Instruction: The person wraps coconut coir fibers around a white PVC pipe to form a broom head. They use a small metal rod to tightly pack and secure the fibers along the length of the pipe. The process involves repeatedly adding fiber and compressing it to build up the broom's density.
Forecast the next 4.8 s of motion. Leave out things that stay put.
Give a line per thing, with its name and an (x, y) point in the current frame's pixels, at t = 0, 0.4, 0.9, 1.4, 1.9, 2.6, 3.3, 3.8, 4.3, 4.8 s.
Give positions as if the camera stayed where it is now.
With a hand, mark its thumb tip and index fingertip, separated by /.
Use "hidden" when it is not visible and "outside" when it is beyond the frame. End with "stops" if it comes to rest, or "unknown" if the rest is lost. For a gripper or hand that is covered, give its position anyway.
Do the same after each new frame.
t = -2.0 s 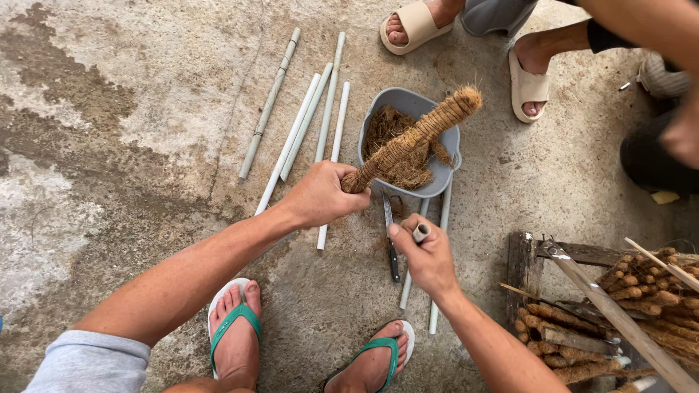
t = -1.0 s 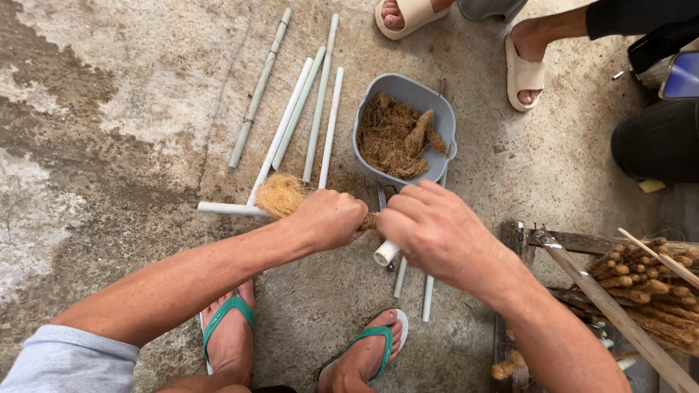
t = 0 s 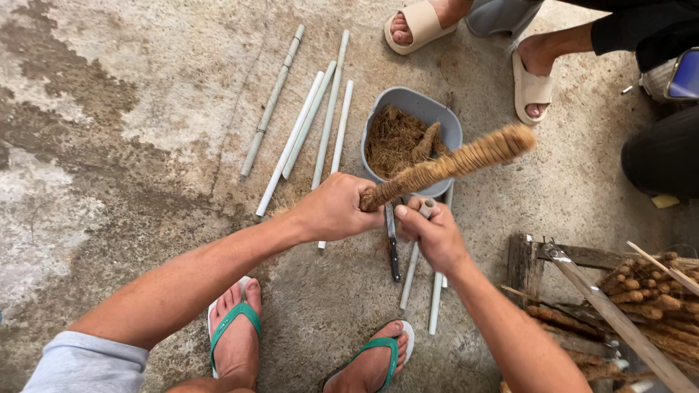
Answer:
coir-wrapped PVC pipe: (388, 192) (379, 175) (371, 204) (376, 241) (383, 184) (349, 144) (370, 201) (376, 238) (364, 160) (357, 158)
short white tube: (426, 209) (400, 269) (361, 305) (399, 210) (427, 182) (384, 246) (350, 269) (406, 182) (407, 178) (402, 193)
left hand: (383, 219)/(371, 219) (365, 206)/(357, 209) (360, 221)/(348, 220) (356, 247)/(347, 240) (373, 213)/(359, 218) (354, 177)/(345, 185) (347, 203)/(342, 212) (352, 226)/(348, 227) (362, 189)/(355, 192) (362, 179)/(359, 190)
right hand: (401, 212)/(413, 226) (374, 257)/(397, 269) (370, 293)/(378, 287) (386, 212)/(399, 203) (396, 187)/(419, 198) (368, 237)/(382, 239) (357, 240)/(365, 244) (384, 193)/(413, 188) (379, 181)/(397, 192) (373, 193)/(390, 202)

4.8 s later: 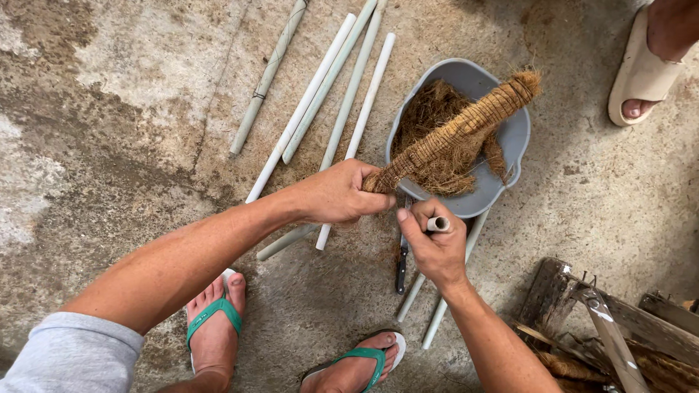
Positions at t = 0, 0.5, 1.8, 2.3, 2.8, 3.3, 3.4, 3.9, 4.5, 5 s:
coir-wrapped PVC pipe: (393, 172) (396, 173) (388, 163) (391, 190) (400, 266) (404, 303) (403, 316) (424, 246) (412, 231) (382, 218)
short white tube: (438, 225) (436, 224) (417, 250) (381, 318) (425, 306) (482, 286) (489, 270) (452, 262) (408, 311) (387, 389)
left hand: (393, 205)/(387, 210) (385, 193)/(369, 214) (377, 189)/(361, 194) (378, 209)/(361, 205) (386, 270)/(383, 252) (375, 292)/(393, 278) (384, 311)/(400, 293) (400, 272)/(403, 252) (392, 246)/(388, 220) (375, 228)/(365, 213)
right hand: (402, 215)/(420, 231) (403, 214)/(421, 231) (388, 238)/(412, 257) (382, 305)/(389, 306) (423, 278)/(431, 289) (441, 280)/(479, 287) (444, 269)/(480, 280) (425, 253)/(435, 270) (383, 296)/(400, 315) (385, 362)/(394, 373)

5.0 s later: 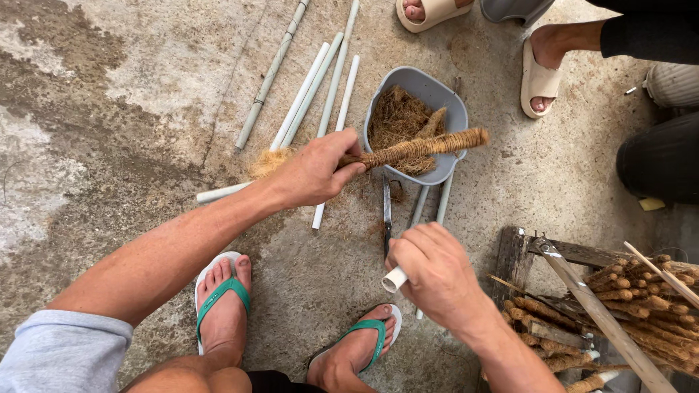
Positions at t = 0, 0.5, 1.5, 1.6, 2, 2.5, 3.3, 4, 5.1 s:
coir-wrapped PVC pipe: (366, 160) (375, 203) (399, 233) (404, 232) (409, 190) (390, 165) (367, 180) (391, 252) (374, 139)
short white tube: (395, 279) (417, 240) (435, 192) (433, 195) (423, 207) (415, 245) (404, 294) (466, 167) (420, 189)
left hand: (362, 168)/(351, 160) (367, 208)/(362, 203) (386, 245)/(401, 218) (385, 243)/(393, 224) (387, 217)/(377, 198) (379, 180)/(368, 168) (363, 193)/(348, 187) (374, 258)/(369, 246) (352, 156)/(351, 135)
right hand: (389, 262)/(398, 261) (402, 213)/(424, 220) (404, 205)/(430, 211) (402, 206)/(427, 213) (399, 210)/(412, 223) (390, 235)/(408, 252) (398, 253)/(418, 265) (432, 173)/(460, 178) (397, 184)/(408, 203)

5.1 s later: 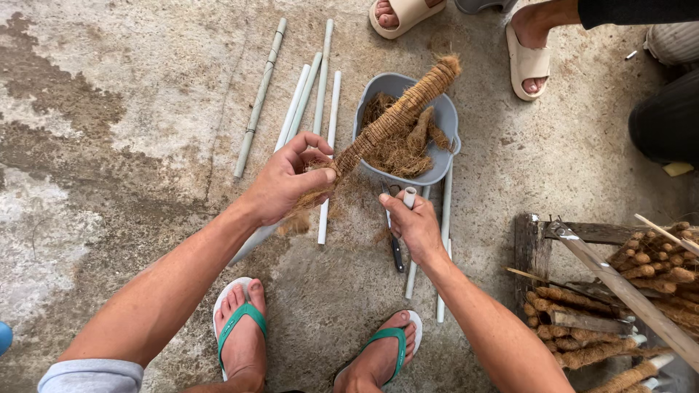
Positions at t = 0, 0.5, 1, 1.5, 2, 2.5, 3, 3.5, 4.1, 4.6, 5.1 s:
coir-wrapped PVC pipe: (349, 158) (342, 156) (341, 159) (347, 193) (371, 249) (367, 172) (364, 162) (379, 159) (409, 152) (398, 147) (378, 146)
short white tube: (408, 198) (409, 208) (377, 257) (362, 272) (414, 187) (409, 198) (389, 239) (378, 239) (421, 175) (412, 173) (400, 167)
left hand: (329, 178)/(327, 158) (333, 174)/(324, 155) (337, 174)/(325, 165) (346, 204)/(332, 197) (351, 257)/(348, 246) (344, 184)/(336, 182) (351, 174)/(343, 169) (363, 178)/(350, 169) (373, 186)/(363, 175) (365, 178)/(366, 158) (355, 179)/(359, 169)
right hand: (385, 196)/(399, 213) (384, 205)/(396, 225) (357, 244)/(379, 253) (373, 258)/(375, 256) (388, 200)/(420, 197) (385, 201)/(401, 214) (365, 223)/(387, 236) (366, 216)/(382, 223) (391, 165)/(384, 157) (382, 168)/(373, 158) (364, 164)/(356, 147)

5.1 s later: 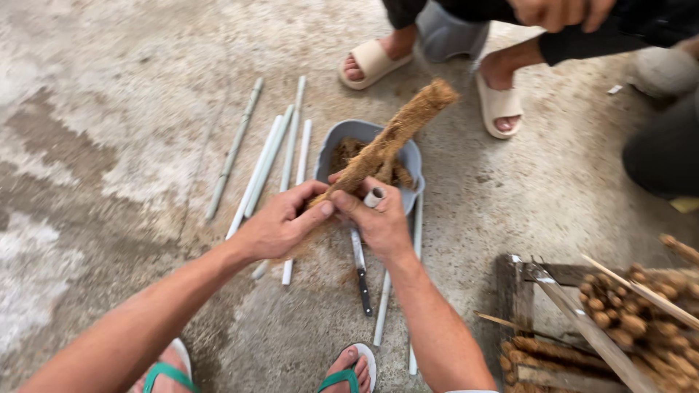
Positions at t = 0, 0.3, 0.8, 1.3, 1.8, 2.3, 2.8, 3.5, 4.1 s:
coir-wrapped PVC pipe: (352, 179) (341, 185) (322, 188) (314, 184) (291, 186) (301, 216) (318, 252) (315, 210) (266, 196)
short white tube: (372, 198) (367, 202) (380, 207) (359, 243) (335, 263) (300, 304) (339, 203) (361, 214) (333, 288)
left hand: (330, 210)/(337, 201) (324, 224)/(334, 216) (309, 217)/(325, 215) (304, 214)/(315, 210) (289, 209)/(286, 202) (296, 231)/(289, 219) (308, 260)/(309, 247) (302, 237)/(301, 228) (265, 207)/(257, 208)
right hand: (337, 196)/(332, 181) (330, 207)/(326, 191) (350, 199)/(347, 192) (325, 224)/(340, 241) (310, 255)/(337, 267) (300, 278)/(304, 277) (316, 209)/(342, 200) (340, 223)/(351, 226) (313, 281)/(334, 286)

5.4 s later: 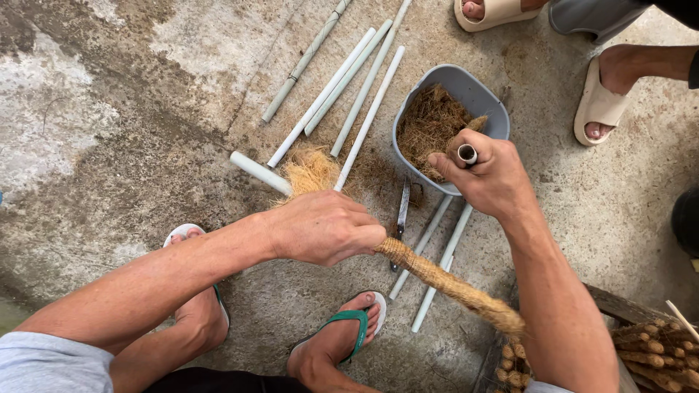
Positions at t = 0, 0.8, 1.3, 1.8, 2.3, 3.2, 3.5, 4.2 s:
coir-wrapped PVC pipe: (388, 247) (356, 138) (361, 143) (357, 149) (362, 183) (388, 174) (369, 142) (369, 155)
short white tube: (466, 154) (408, 226) (410, 228) (389, 273) (381, 285) (437, 186) (425, 222) (397, 260)
left hand: (372, 254)/(355, 240) (342, 154)/(337, 139) (349, 163)/(340, 149) (344, 170)/(328, 155) (353, 193)/(343, 186) (360, 198)/(348, 184) (351, 168)/(340, 152) (357, 174)/(341, 160)
right hand: (432, 161)/(459, 170) (386, 218)/(396, 236) (387, 221)/(397, 241) (366, 254)/(387, 267) (370, 242)/(387, 252) (404, 188)/(424, 202) (393, 214)/(412, 235) (374, 239)/(395, 253)

